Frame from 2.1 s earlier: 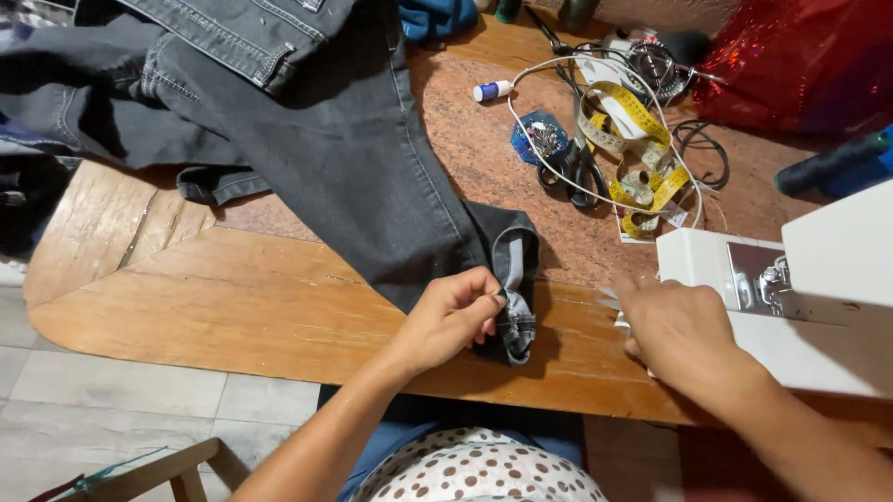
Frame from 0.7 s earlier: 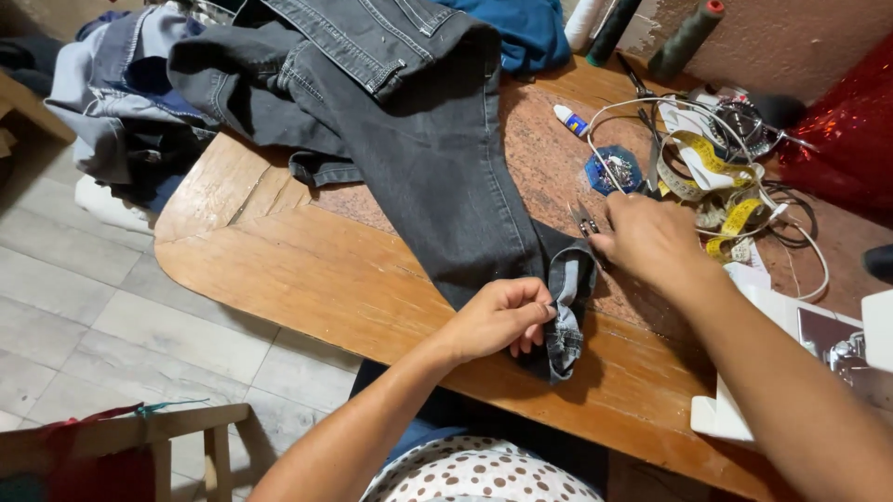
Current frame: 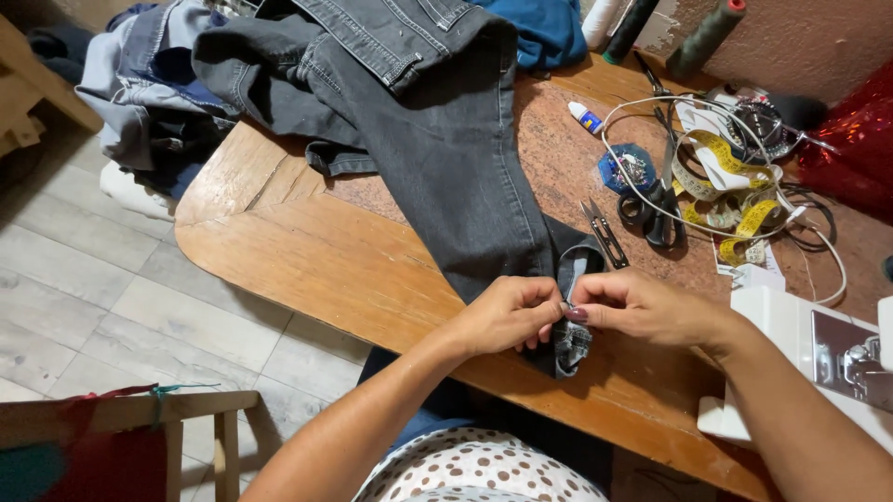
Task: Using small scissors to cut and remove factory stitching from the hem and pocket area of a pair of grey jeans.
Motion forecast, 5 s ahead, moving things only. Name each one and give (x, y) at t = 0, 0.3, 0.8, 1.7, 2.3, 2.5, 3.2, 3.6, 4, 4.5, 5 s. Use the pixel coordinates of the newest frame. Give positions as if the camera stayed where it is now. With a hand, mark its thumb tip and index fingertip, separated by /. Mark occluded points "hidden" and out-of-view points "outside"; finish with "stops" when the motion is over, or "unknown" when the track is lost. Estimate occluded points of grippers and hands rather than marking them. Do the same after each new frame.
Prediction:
left hand: (560, 310)/(555, 326) (555, 275)/(560, 288) (579, 321)/(548, 300) (529, 290)/(510, 268) (517, 279)/(525, 279) (536, 304)/(520, 324) (536, 326)/(545, 322) (545, 323)/(552, 321) (562, 337)/(545, 332) (549, 309)/(554, 303) (543, 304)/(548, 303)
right hand: (574, 312)/(583, 329) (578, 287)/(584, 310) (594, 265)/(588, 280) (605, 296)/(605, 282) (593, 293)/(596, 285) (581, 297)/(573, 301) (565, 326)/(544, 298) (568, 326)/(541, 299) (567, 308)/(548, 294) (575, 296)/(565, 299) (576, 323)/(572, 316)

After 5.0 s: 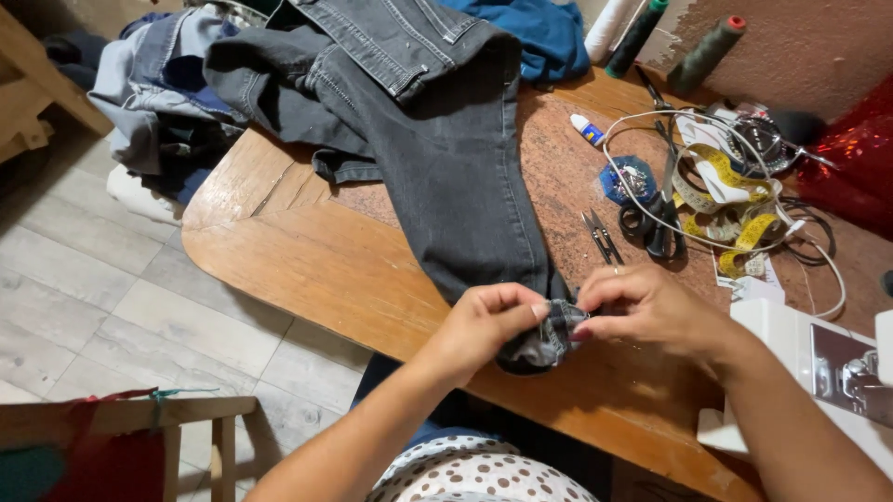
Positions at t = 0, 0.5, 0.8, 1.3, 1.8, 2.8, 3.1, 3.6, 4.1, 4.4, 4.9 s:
small black thread snips: (601, 240) (595, 248) (596, 234) (631, 299) (625, 303) (594, 366) (597, 365) (597, 364) (590, 352) (586, 344) (622, 328)
left hand: (545, 310)/(549, 309) (550, 338)/(557, 324) (558, 329)/(562, 310) (567, 316)/(572, 313) (562, 312)/(564, 311) (573, 311)/(573, 308) (572, 314)/(572, 309) (574, 315)/(572, 311) (571, 314)/(574, 310) (569, 316)/(575, 314) (575, 322)/(577, 322)
right hand: (577, 329)/(573, 322) (584, 250)/(599, 241) (593, 261)/(601, 251) (594, 333)/(601, 293) (598, 307)/(591, 308) (596, 338)/(572, 359) (599, 333)/(575, 359) (600, 331)/(578, 358) (595, 323)/(579, 349) (591, 314)/(572, 341) (584, 333)/(584, 311)

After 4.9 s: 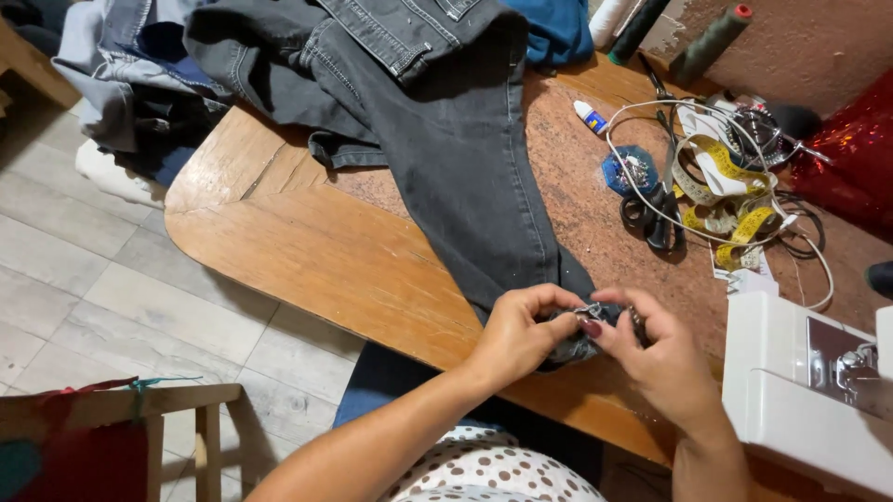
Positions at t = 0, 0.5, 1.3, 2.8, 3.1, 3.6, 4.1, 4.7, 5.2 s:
small black thread snips: (636, 323) (630, 321) (598, 361) (599, 337) (601, 337) (616, 302) (618, 316) (591, 328) (591, 324)
left hand: (583, 315)/(586, 316) (575, 297)/(578, 308) (572, 293)/(579, 292) (573, 292)/(580, 292) (572, 288)/(580, 289) (568, 302)/(574, 302) (566, 286)/(566, 289) stops
right hand: (592, 327)/(591, 304) (602, 309)/(600, 317) (595, 329)/(571, 345) (587, 300)/(578, 326) (588, 300)/(579, 325) (578, 298)/(579, 295) (622, 301)/(609, 278) (587, 304)/(562, 319) (583, 293)/(568, 314)

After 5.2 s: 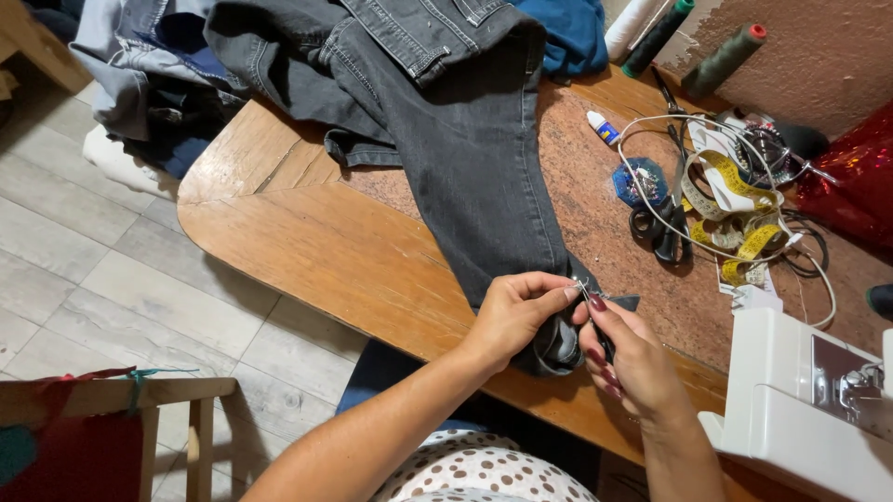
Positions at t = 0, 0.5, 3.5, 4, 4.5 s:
grey jeans: (460, 149) (457, 147) hidden (459, 123) (451, 147)
small black thread snips: (600, 332) (634, 317) hidden (599, 342) (575, 395)
right hand: (593, 301)/(577, 321) (587, 317)/(594, 284) unknown

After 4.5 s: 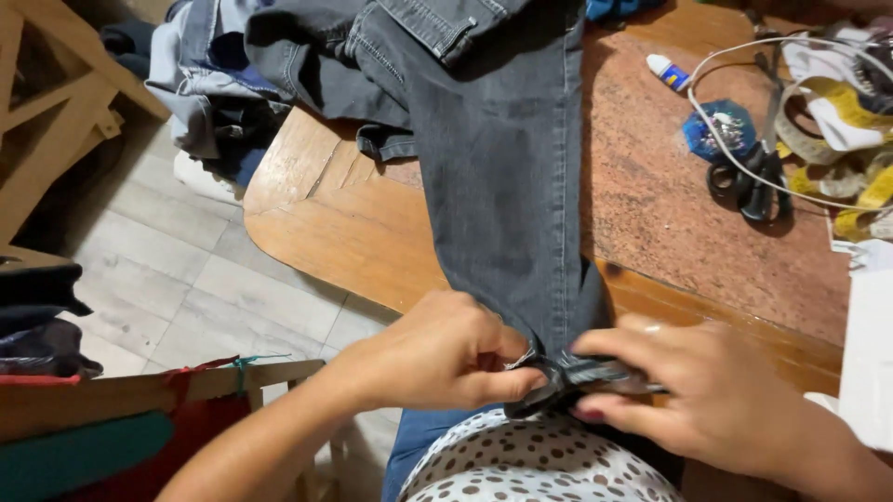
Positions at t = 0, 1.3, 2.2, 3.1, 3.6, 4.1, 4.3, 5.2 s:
grey jeans: (481, 132) (483, 138) (482, 139) (483, 140) (470, 145) (471, 145) (462, 188) (466, 191)
small black thread snips: (639, 386) (609, 436) (714, 404) (634, 388) (673, 291) (618, 316) (778, 317) (579, 278)
left hand: (540, 380)/(476, 373) (578, 418)/(517, 405) (434, 347)/(364, 348) (528, 360)/(526, 349) (467, 302)/(443, 250) (535, 276)/(471, 272) (336, 227)/(308, 244) (508, 259)/(495, 265)
right hand: (586, 415)/(576, 355) (610, 440)/(629, 420) (733, 398)/(721, 389) (626, 363)/(618, 365) (627, 334)/(665, 281) (590, 295)/(634, 298) (751, 315)/(734, 300) (568, 276)/(578, 266)

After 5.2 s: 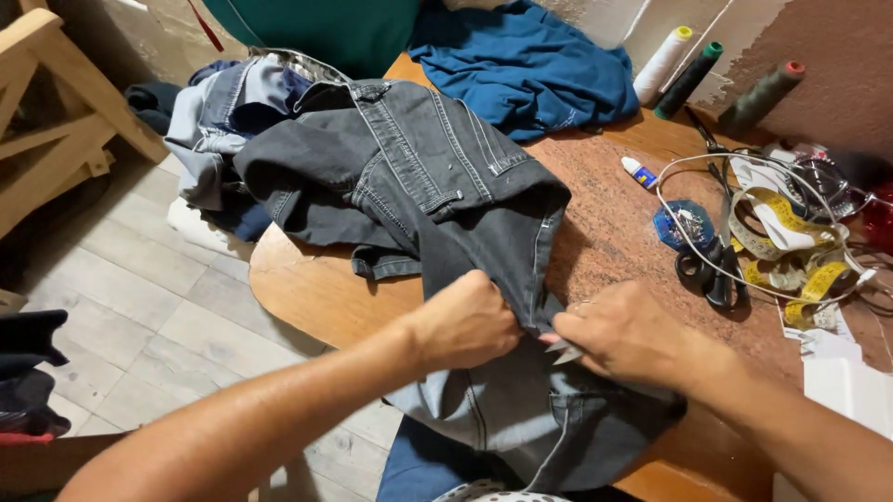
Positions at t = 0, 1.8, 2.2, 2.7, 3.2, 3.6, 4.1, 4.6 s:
grey jeans: (467, 265) (557, 219) (532, 309) (550, 310) (570, 254) (647, 232) (543, 301) (557, 296)
small black thread snips: (568, 351) hidden (700, 369) (645, 360) (706, 344) (778, 346) (699, 377) (705, 278)
right hand: (559, 349)/(566, 339) (862, 298)/(829, 285) (662, 369)/(689, 335) (594, 364)/(652, 373) (651, 342)/(641, 322) (709, 360)/(720, 276) (657, 400)/(665, 348) (689, 296)/(724, 268)

